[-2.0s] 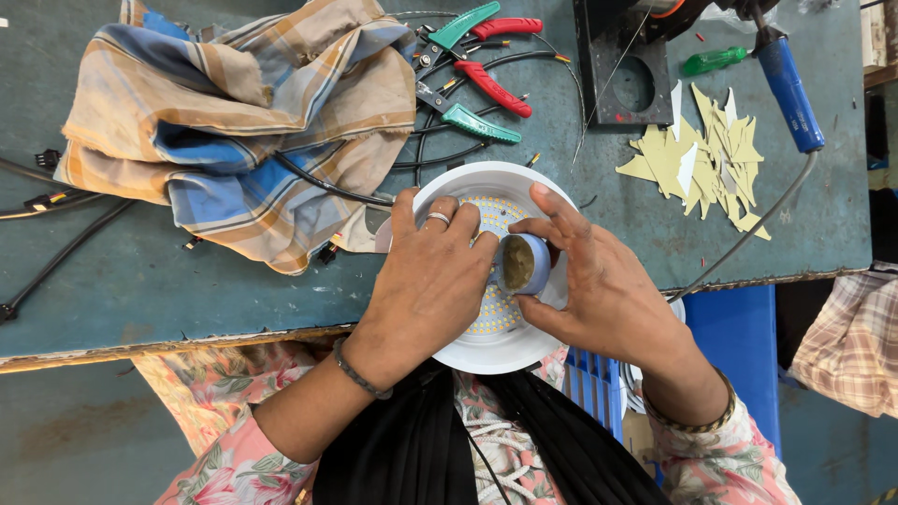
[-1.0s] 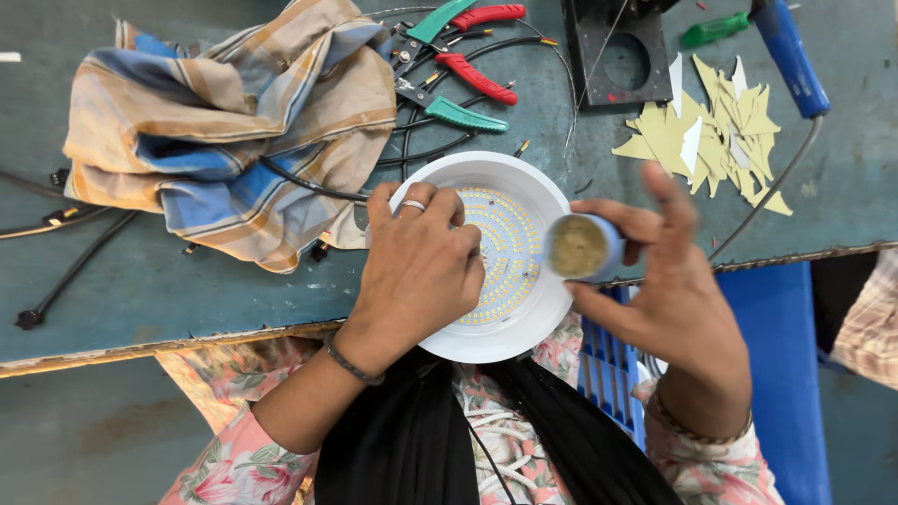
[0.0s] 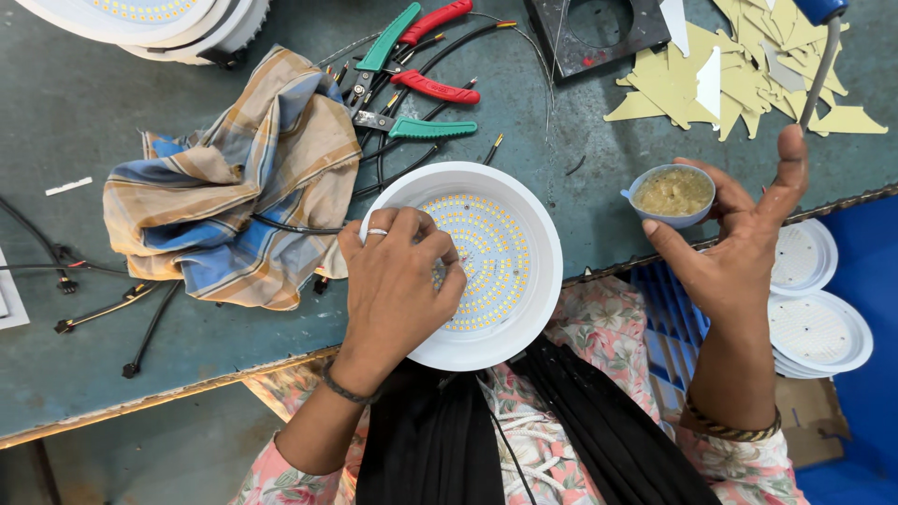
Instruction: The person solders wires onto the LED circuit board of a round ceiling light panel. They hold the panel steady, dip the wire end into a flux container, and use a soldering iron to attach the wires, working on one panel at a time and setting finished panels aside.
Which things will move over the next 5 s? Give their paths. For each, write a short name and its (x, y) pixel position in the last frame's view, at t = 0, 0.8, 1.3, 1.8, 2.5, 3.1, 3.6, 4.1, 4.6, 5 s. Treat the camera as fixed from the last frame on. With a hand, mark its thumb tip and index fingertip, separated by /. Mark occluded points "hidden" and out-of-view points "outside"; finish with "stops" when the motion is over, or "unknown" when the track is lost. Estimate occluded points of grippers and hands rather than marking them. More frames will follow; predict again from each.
blue-handled soldering iron: (821, 8) hidden hidden hidden hidden hidden outside (732, 271) (621, 318) (610, 312)
left hand: (456, 265)/(447, 264) (449, 268)/(436, 267) (452, 264)/(435, 266) (446, 264)/(431, 265) (439, 265)/(427, 266) (443, 266)/(428, 267) (449, 256)/(437, 259) stops
right hand: (651, 220)/(789, 153) (641, 228)/(769, 167) (637, 229)/(760, 172) (632, 234)/(757, 175) (627, 229)/(745, 158) (662, 130)/(738, 49) outside (753, 275)/(740, 248) (551, 303)/(557, 296) (542, 301)/(548, 292)

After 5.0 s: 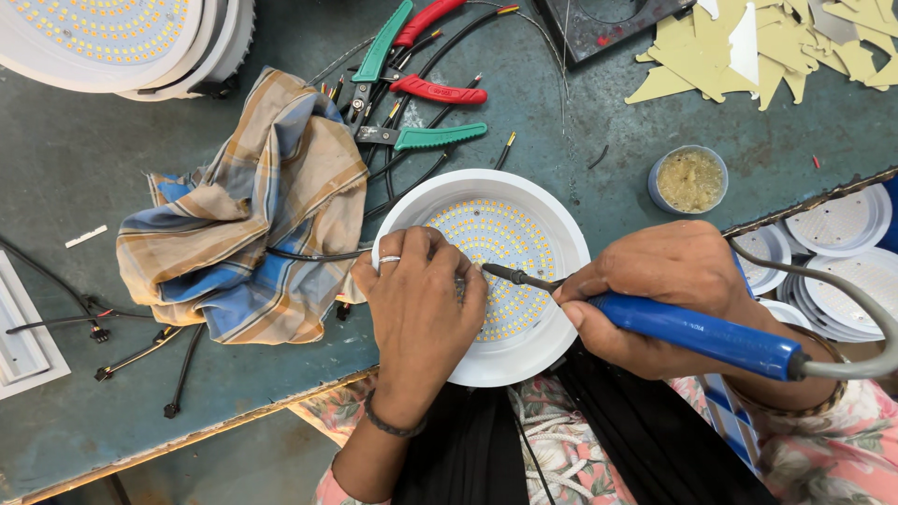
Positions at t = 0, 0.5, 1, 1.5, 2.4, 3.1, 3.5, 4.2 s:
blue-handled soldering iron: (648, 316) (645, 327) (777, 238) (774, 174) (755, 83) (688, 229) (608, 240) (602, 239)
left hand: (473, 272)/(460, 271) (471, 269)/(458, 271) (472, 269)/(459, 267) (459, 273)/(447, 270) (472, 265)/(455, 264) (454, 280)/(451, 261) (459, 289)/(455, 279) (476, 263)/(469, 257)
right hand: (572, 308)/(578, 298) (571, 317)/(572, 301) (722, 214)/(722, 216) (723, 153)/(725, 157) (704, 63)/(709, 69) (705, 247)/(685, 203) (619, 266)/(607, 211) (617, 269)/(605, 215)

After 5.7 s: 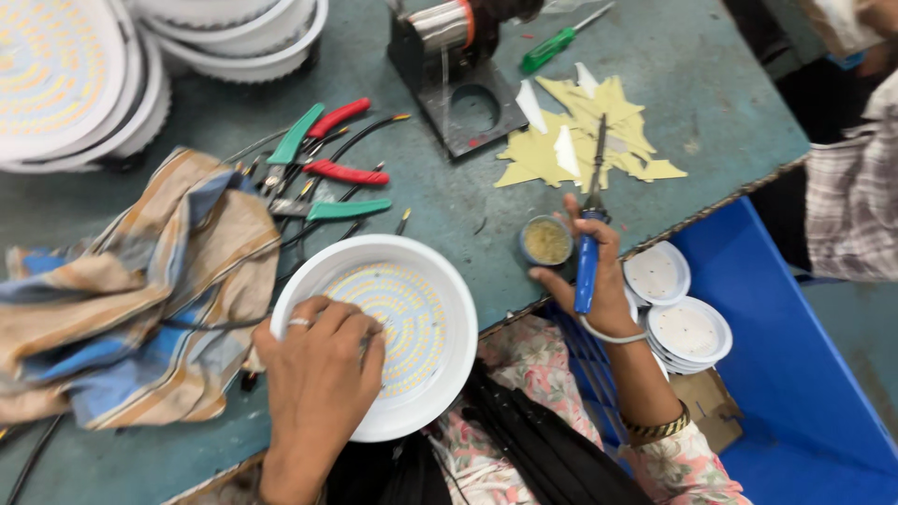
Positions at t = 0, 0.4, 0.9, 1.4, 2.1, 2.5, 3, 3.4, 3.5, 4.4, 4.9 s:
small blue flux container: (546, 241) (507, 292) (411, 319) (408, 322) (404, 327) (409, 329) (479, 289) (539, 250) (540, 250) (554, 239) (549, 238)
blue-handled soldering iron: (591, 231) (593, 252) (463, 265) (466, 264) (465, 268) (476, 272) (578, 236) (629, 223) (627, 223) (618, 239) (628, 253)
left hand: (378, 337)/(372, 330) (384, 327)/(386, 323) (394, 325)/(390, 319) (393, 322)/(391, 320) (399, 324)/(391, 319) (397, 323)/(391, 318) (388, 319)/(384, 322) (388, 322)/(385, 321) (393, 321)/(390, 320) (386, 327)/(382, 326) (393, 329)/(387, 328)
right hand: (533, 273)/(579, 227) (516, 332)/(578, 257) (446, 346)/(439, 278) (449, 348)/(443, 280) (444, 352)/(445, 287) (451, 353)/(454, 289) (505, 325)/(567, 254) (547, 283)/(611, 234) (548, 284)/(609, 237) (539, 273)/(602, 238) (569, 275)/(615, 253)

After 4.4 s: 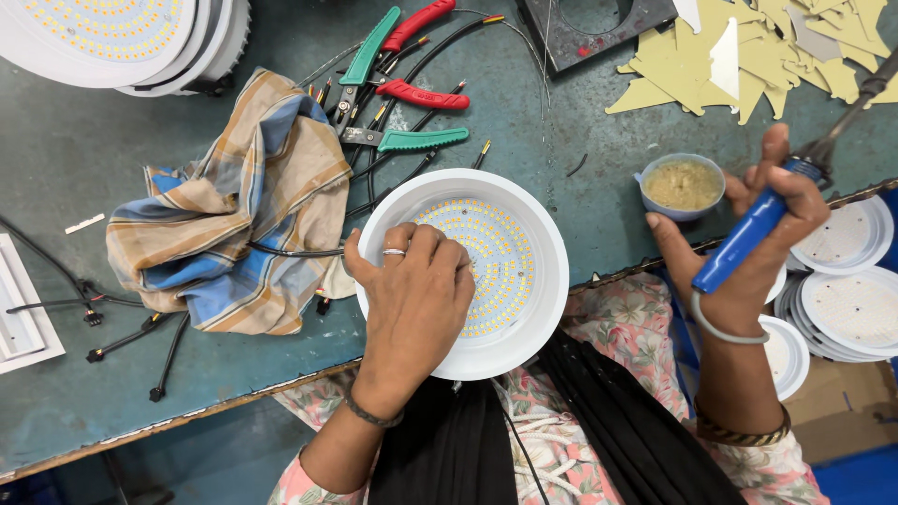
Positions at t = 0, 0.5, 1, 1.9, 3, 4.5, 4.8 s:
blue-handled soldering iron: (786, 189) (797, 215) (743, 300) (635, 267) (729, 256) (698, 255) (709, 255)
right hand: (655, 222)/(760, 187) (696, 233)/(774, 214) (729, 301)/(734, 257) (571, 269)/(574, 254) (686, 236)/(679, 226) (676, 247)/(673, 224) (698, 248)/(696, 222)

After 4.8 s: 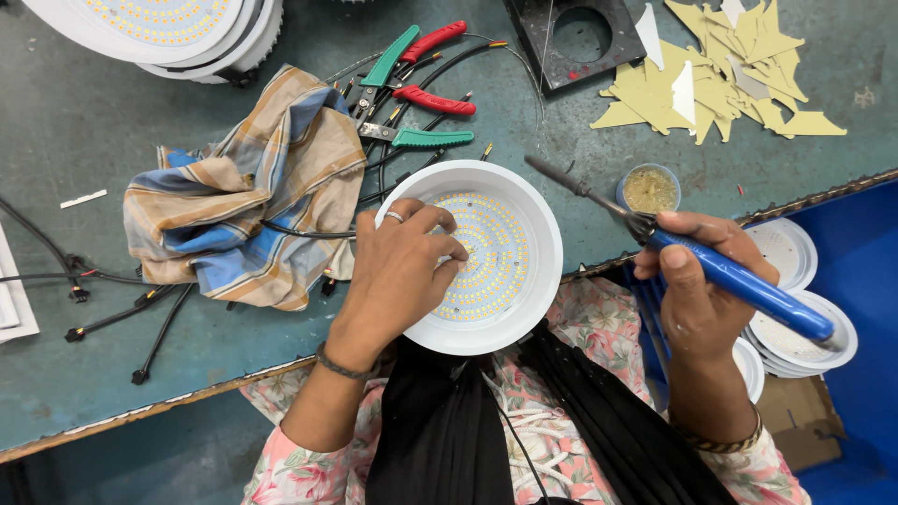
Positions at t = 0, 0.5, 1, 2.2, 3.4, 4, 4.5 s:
small blue flux container: (648, 192) (648, 192) (648, 192) (648, 192) (650, 207) (517, 261) (513, 255)
blue-handled soldering iron: (681, 252) (512, 226) (509, 223) (627, 212) (749, 188) (579, 207) (575, 200)
left hand: (454, 266)/(460, 263) (465, 262)/(465, 258) (471, 252)/(473, 256) (471, 253)/(473, 255) (464, 266)/(461, 261) (485, 254)/(473, 238) (484, 257)/(476, 237)
right hand: (672, 245)/(668, 226) (516, 269)/(509, 237) (517, 262)/(507, 220) (573, 248)/(605, 207) (621, 243)/(721, 193) (538, 296)/(557, 223) (533, 291)/(552, 216)

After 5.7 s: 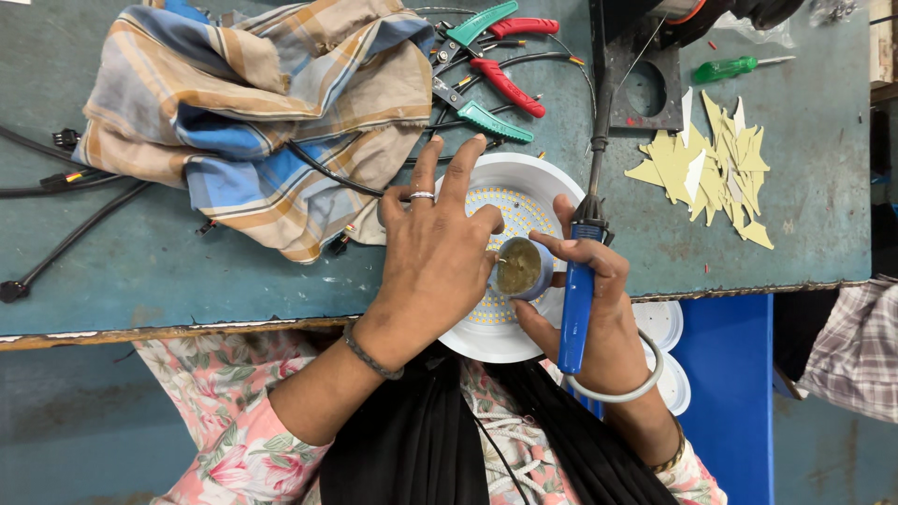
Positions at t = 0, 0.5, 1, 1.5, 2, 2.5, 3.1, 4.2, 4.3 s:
small blue flux container: (522, 268) (545, 267) (673, 272) (693, 252) (682, 247) stops
blue-handled soldering iron: (586, 238) (610, 236) (748, 268) (754, 267) (732, 263) (709, 248) (661, 251) (698, 233) (712, 262)
left hand: (484, 256)/(490, 230) (485, 256)/(489, 228) (477, 255)/(472, 214) (469, 253)/(469, 211) (468, 254)/(470, 213) (463, 256)/(461, 211) (448, 256)/(452, 209) (458, 257)/(460, 215) (460, 255)/(460, 216)
right hand: (516, 304)/(570, 246) (534, 303)/(594, 247) (612, 301)/(724, 282) (640, 275)/(736, 276) (629, 261)/(715, 265) (609, 254)/(691, 251) (650, 246)/(658, 221) (684, 217)/(685, 207) (698, 247)/(703, 235)

